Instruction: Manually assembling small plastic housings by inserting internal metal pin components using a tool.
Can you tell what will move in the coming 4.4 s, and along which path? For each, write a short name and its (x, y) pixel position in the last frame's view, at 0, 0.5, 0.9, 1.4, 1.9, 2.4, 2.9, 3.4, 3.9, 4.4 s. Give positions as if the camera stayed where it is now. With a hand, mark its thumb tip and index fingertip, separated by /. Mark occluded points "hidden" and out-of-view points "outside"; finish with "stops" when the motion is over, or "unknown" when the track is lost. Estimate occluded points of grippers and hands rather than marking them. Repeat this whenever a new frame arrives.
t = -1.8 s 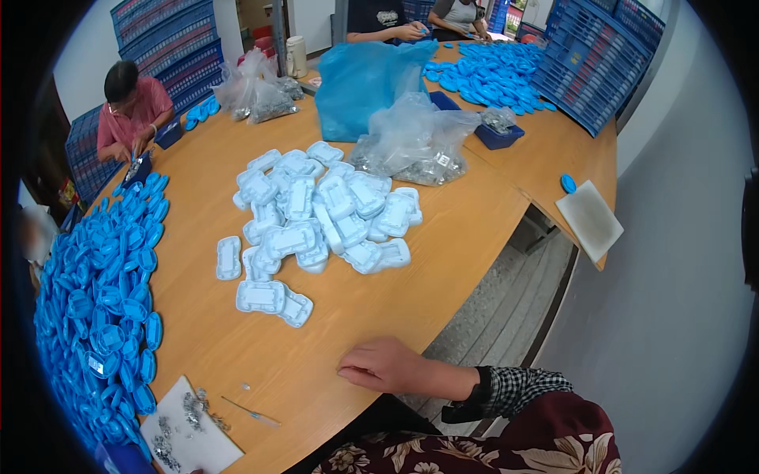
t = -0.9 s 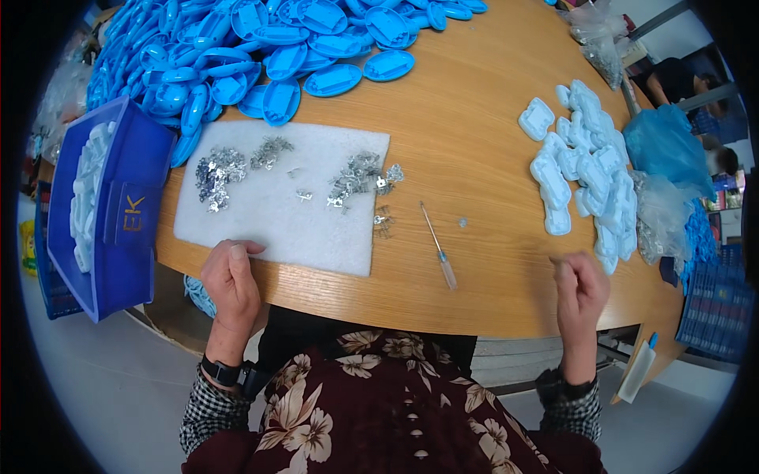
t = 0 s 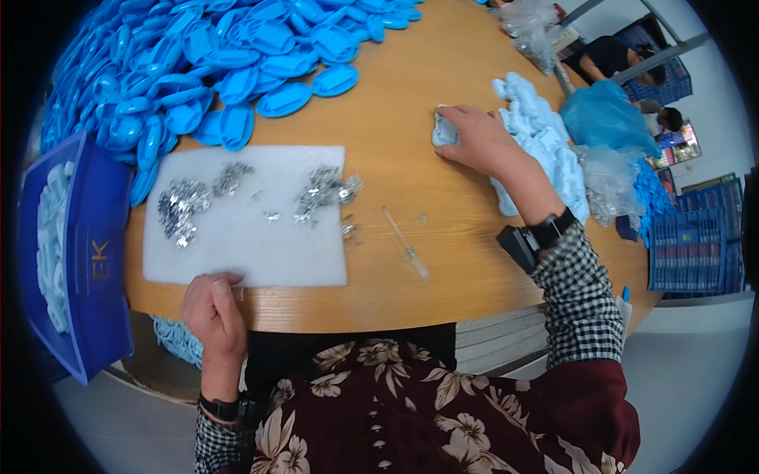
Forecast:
pale blue plastic housing: (445, 127) (428, 157) (453, 137) (415, 197) (289, 257) (278, 276) (282, 278) (276, 274) (281, 282) (299, 264)
small metal contact pin: hidden hidden hidden hidden hidden hidden hidden (338, 225) (338, 233) (331, 257)
left hand: (219, 279)/(233, 285) (220, 276)/(234, 284) (217, 279)/(232, 284) (269, 283)/(284, 251) (267, 228)/(285, 191) (259, 236)/(298, 225) (284, 247)/(304, 228) (236, 228)/(302, 220) (246, 235)/(308, 233) (323, 255)/(324, 220)
right hand: (446, 148)/(443, 110) (432, 186)/(430, 145) (463, 149)/(459, 134) (462, 188)/(419, 184) (406, 257)/(386, 245) (416, 199)/(417, 194) (379, 188)/(384, 179) (347, 231)/(348, 213) (350, 240)/(345, 226) (346, 259)/(340, 245)

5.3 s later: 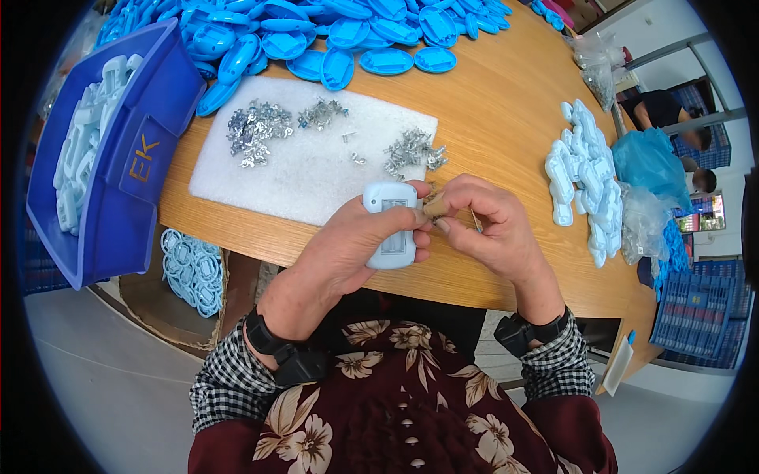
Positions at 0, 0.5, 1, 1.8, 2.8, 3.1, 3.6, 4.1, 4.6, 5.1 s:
pale blue plastic housing: (390, 225) (388, 215) (393, 220) (396, 224) (400, 228) (412, 237) (371, 230) (361, 236) (288, 217) (290, 223)
small metal contact pin: (427, 218) (431, 208) (447, 199) (414, 203) hidden hidden hidden hidden hidden hidden
left hand: (418, 214)/(425, 193) (422, 208)/(417, 181) (399, 179)/(427, 180) (377, 170)/(425, 189) (382, 176)/(423, 191) (398, 204)/(413, 184) (377, 200)/(413, 195) (359, 203)/(401, 208) (278, 188)/(297, 157) (288, 207)/(317, 178)
right hand: (442, 228)/(440, 212) (446, 216)/(450, 200) (453, 204)/(443, 197) (422, 211)/(429, 203) (436, 199)/(431, 173) (432, 205)/(423, 199) (410, 217)/(403, 203) (415, 205)/(412, 198) (376, 139)/(376, 129) (357, 168)/(359, 157)

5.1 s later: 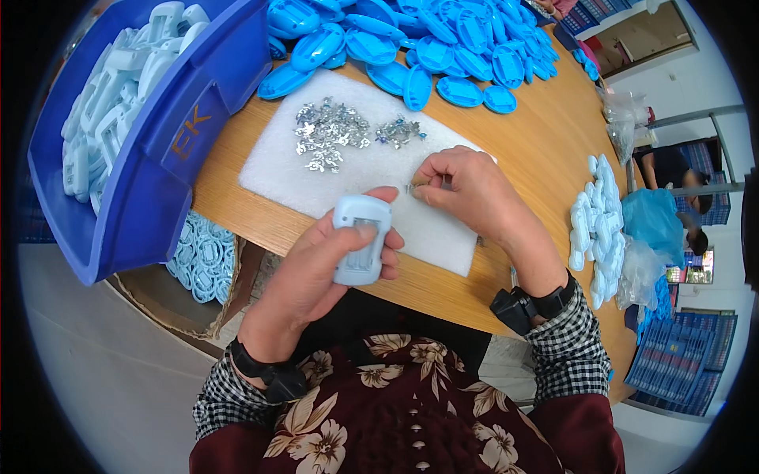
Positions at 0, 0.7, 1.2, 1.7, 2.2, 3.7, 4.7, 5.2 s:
pale blue plastic housing: (361, 239) (367, 244) (376, 229) (397, 239) (407, 243) (414, 255) stops
small metal contact pin: hidden (387, 172) (412, 223) (437, 239) (445, 237) hidden hidden hidden
left hand: (369, 226)/(390, 197) (380, 236)/(399, 208) (400, 227)/(406, 195) (427, 239)/(426, 203) (430, 232)/(433, 203) (408, 216)/(431, 213) (411, 214)/(427, 209) (414, 216)/(432, 211)
right hand: (424, 193)/(425, 182) (401, 176)/(401, 170) (423, 228)/(423, 219) (453, 252)/(450, 231) (454, 247)/(458, 238) (457, 244)/(458, 234) (454, 245)/(459, 230) (455, 237)/(455, 219)

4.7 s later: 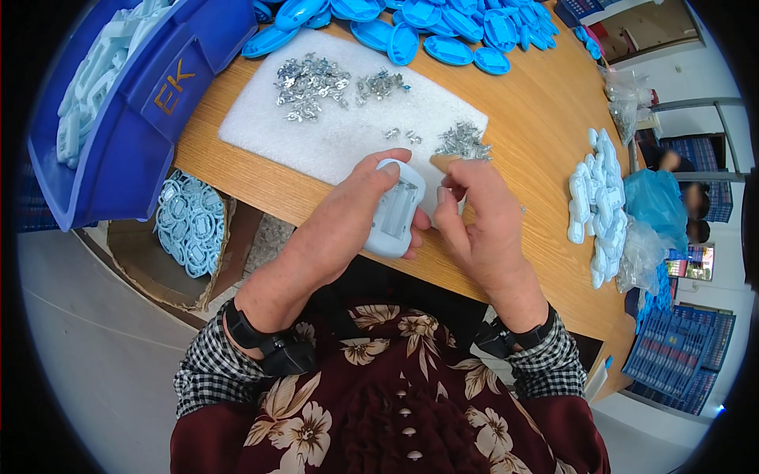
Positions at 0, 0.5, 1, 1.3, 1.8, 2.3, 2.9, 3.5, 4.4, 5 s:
pale blue plastic housing: (395, 209) (397, 211) (409, 229) (381, 220) (371, 204) (389, 228) (356, 209) (362, 201) (339, 175) (350, 163)
small metal contact pin: hidden hidden hidden hidden hidden hidden hidden hidden (416, 95) (422, 115)
left hand: (388, 162)/(410, 163) (391, 163)/(415, 165) (407, 205)/(418, 172) (396, 184)/(420, 177) (378, 168)/(412, 174) (386, 196)/(407, 174) (369, 204)/(388, 167) (388, 204)/(397, 170) (357, 166)/(371, 140) (377, 160)/(379, 127)
right hand: (437, 198)/(441, 180) (438, 188)/(438, 170) (431, 191)/(421, 190) (425, 206)/(417, 191) (423, 197)/(430, 183) (422, 238)/(416, 208) (498, 190)/(501, 184) (486, 186)/(492, 184) (422, 98)/(427, 97) (435, 120)/(438, 122)

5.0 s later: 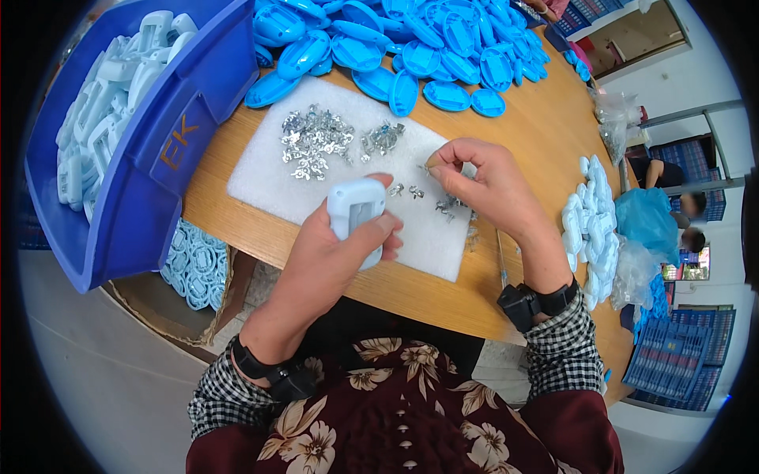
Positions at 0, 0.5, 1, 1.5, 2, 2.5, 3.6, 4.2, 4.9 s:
pale blue plastic housing: (358, 220) (375, 188) (403, 226) (408, 237) (407, 243) (413, 256) (217, 192) hidden hidden
small metal contact pin: (423, 167) (422, 185) (433, 195) (417, 209) hidden hidden hidden hidden hidden
left hand: (386, 220)/(384, 183) (417, 190)/(402, 153) (392, 176)/(431, 190) (393, 190)/(432, 201) (391, 195)/(420, 193) (401, 232)/(420, 201) (179, 135)/(265, 104) (516, 281)/(511, 250) (554, 228)/(574, 225)
right hand: (436, 172)/(439, 173) (434, 189)/(430, 185) (443, 201)/(436, 194) (435, 229)/(433, 213) (439, 222)/(433, 203) (439, 228)/(430, 221) (494, 258)/(487, 252) (543, 281)/(536, 277) (544, 303)/(540, 299)

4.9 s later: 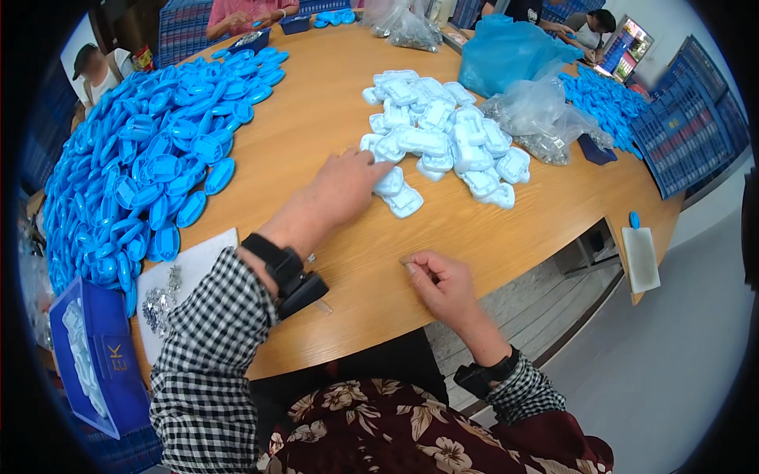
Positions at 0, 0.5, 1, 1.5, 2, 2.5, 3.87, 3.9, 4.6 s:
pale blue plastic housing: (385, 179) (224, 186) (205, 339) (209, 343) (208, 343) (232, 285) (237, 292) (233, 290) (227, 314)
small metal contact pin: hidden hidden hidden (266, 277) (272, 270) (258, 289) (256, 301) (255, 301) (258, 290)
left hand: (363, 189)/(386, 162) (231, 219)/(239, 178) (183, 324)/(206, 296) (199, 330)/(219, 307) (202, 331)/(218, 308) (242, 294)/(232, 266) (246, 299)/(236, 272) (244, 299)/(234, 272) (195, 290)/(226, 271)
right hand: (409, 267)/(408, 264) (415, 258)/(411, 255) (275, 279)/(276, 273) (274, 271)/(275, 265) (277, 267)/(281, 261) (268, 283)/(276, 281) (260, 296)/(272, 292) (259, 297)/(269, 292) (264, 297)/(263, 290)

